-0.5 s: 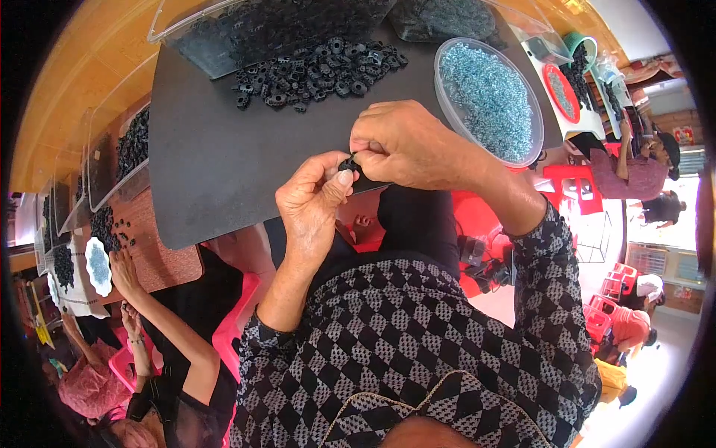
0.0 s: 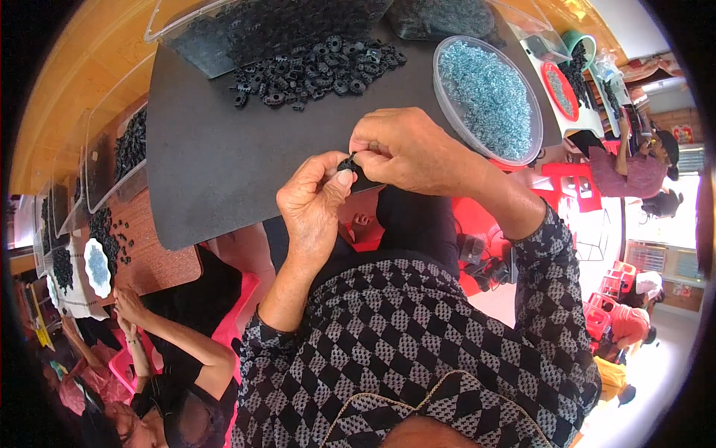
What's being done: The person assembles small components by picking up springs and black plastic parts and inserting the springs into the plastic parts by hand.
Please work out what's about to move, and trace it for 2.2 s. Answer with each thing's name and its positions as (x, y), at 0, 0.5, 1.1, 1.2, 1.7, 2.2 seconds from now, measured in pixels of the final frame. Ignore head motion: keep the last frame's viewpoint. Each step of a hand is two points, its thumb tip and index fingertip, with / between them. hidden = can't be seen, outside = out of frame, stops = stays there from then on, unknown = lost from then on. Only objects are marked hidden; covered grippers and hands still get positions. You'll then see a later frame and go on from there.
small black plastic part: (348, 167) (336, 168) (323, 169) (324, 168) (336, 172) (349, 176)
left hand: (349, 172)/(345, 157) (334, 172)/(327, 158) (330, 172)/(324, 157) (331, 174)/(326, 158) (328, 181)/(324, 165) (353, 177)/(345, 164)
right hand: (361, 162)/(370, 153) (339, 169)/(341, 157) (335, 187)/(347, 163) (338, 182)/(349, 164) (348, 193)/(352, 176) (363, 186)/(372, 175)

